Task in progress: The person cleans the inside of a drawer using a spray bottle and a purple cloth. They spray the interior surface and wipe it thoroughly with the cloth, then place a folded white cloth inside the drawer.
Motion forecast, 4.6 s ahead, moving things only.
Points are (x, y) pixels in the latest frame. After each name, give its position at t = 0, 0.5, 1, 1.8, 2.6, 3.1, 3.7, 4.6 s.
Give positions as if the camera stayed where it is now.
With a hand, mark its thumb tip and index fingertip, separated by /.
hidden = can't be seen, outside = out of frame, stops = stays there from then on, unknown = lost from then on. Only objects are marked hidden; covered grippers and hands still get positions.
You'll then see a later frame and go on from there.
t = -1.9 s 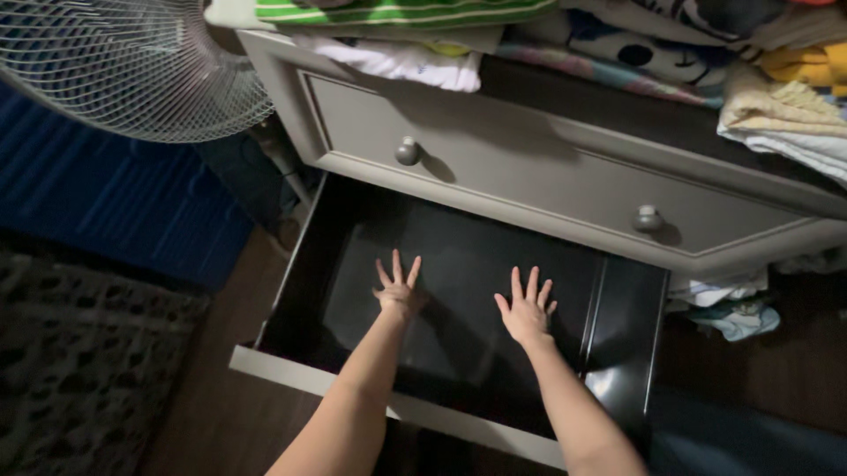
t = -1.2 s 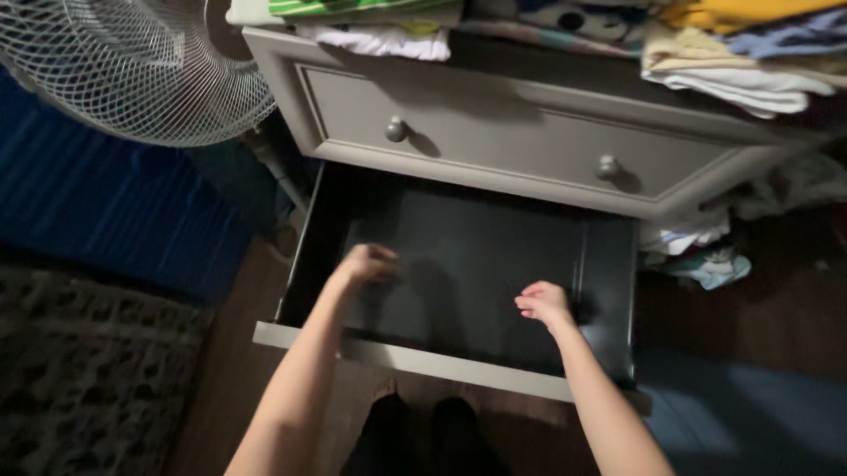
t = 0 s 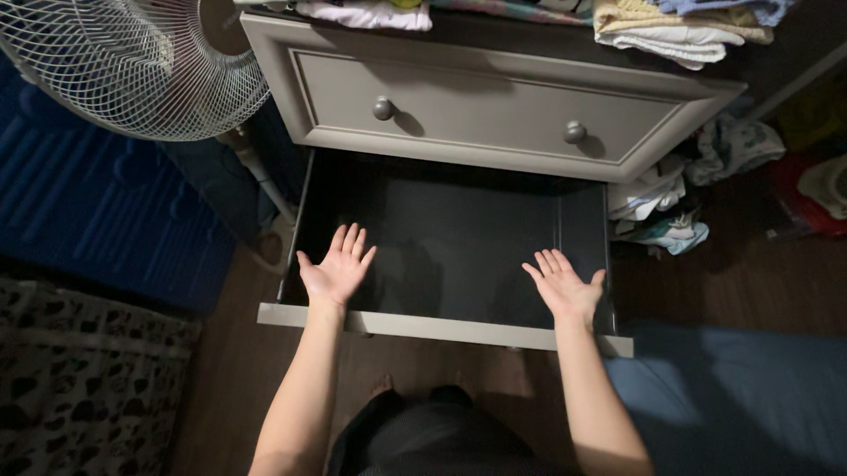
left hand: (297, 250)/(347, 224) (300, 247)/(349, 224) (326, 253)/(347, 245) (309, 242)/(318, 234) (323, 238)/(328, 227) (317, 245)/(323, 233) (421, 181)/(429, 205) outside
right hand: (606, 269)/(551, 249) (607, 272)/(554, 251) (580, 281)/(549, 270) (619, 275)/(593, 267) (614, 259)/(583, 254) (611, 256)/(582, 253) (607, 178)/(591, 188) outside

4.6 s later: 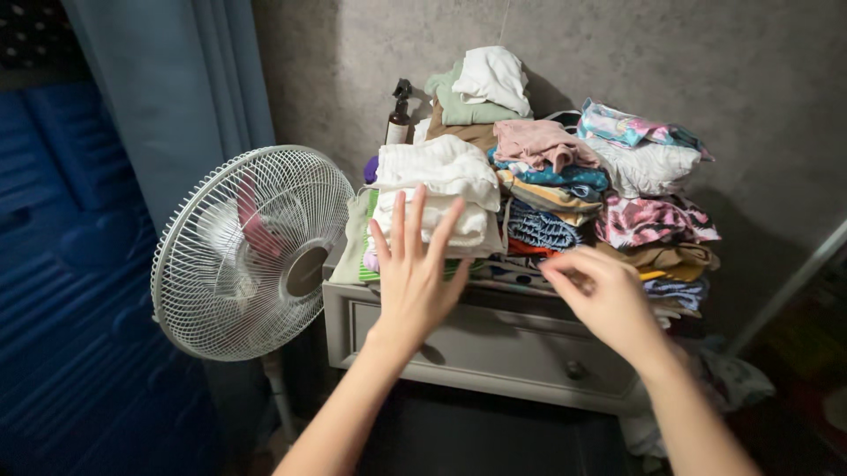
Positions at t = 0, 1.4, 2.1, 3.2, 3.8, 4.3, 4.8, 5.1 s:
folded white cloth: (438, 185) (431, 194) (433, 189) (442, 126) (436, 216) (478, 420) (477, 462) (464, 441)
left hand: (461, 264)/(454, 207) (382, 260)/(381, 247) (411, 239)/(417, 227) (399, 187)/(442, 186) (380, 219)/(413, 206) (459, 410)/(479, 381) (444, 441)/(456, 415) (436, 438)/(443, 412)
right hand: (550, 274)/(549, 267) (437, 217)/(444, 191) (444, 209)/(442, 185) (466, 126)/(466, 105) (428, 325)/(414, 236) (480, 403)/(490, 333) (469, 401)/(464, 410) (454, 412)/(441, 425)

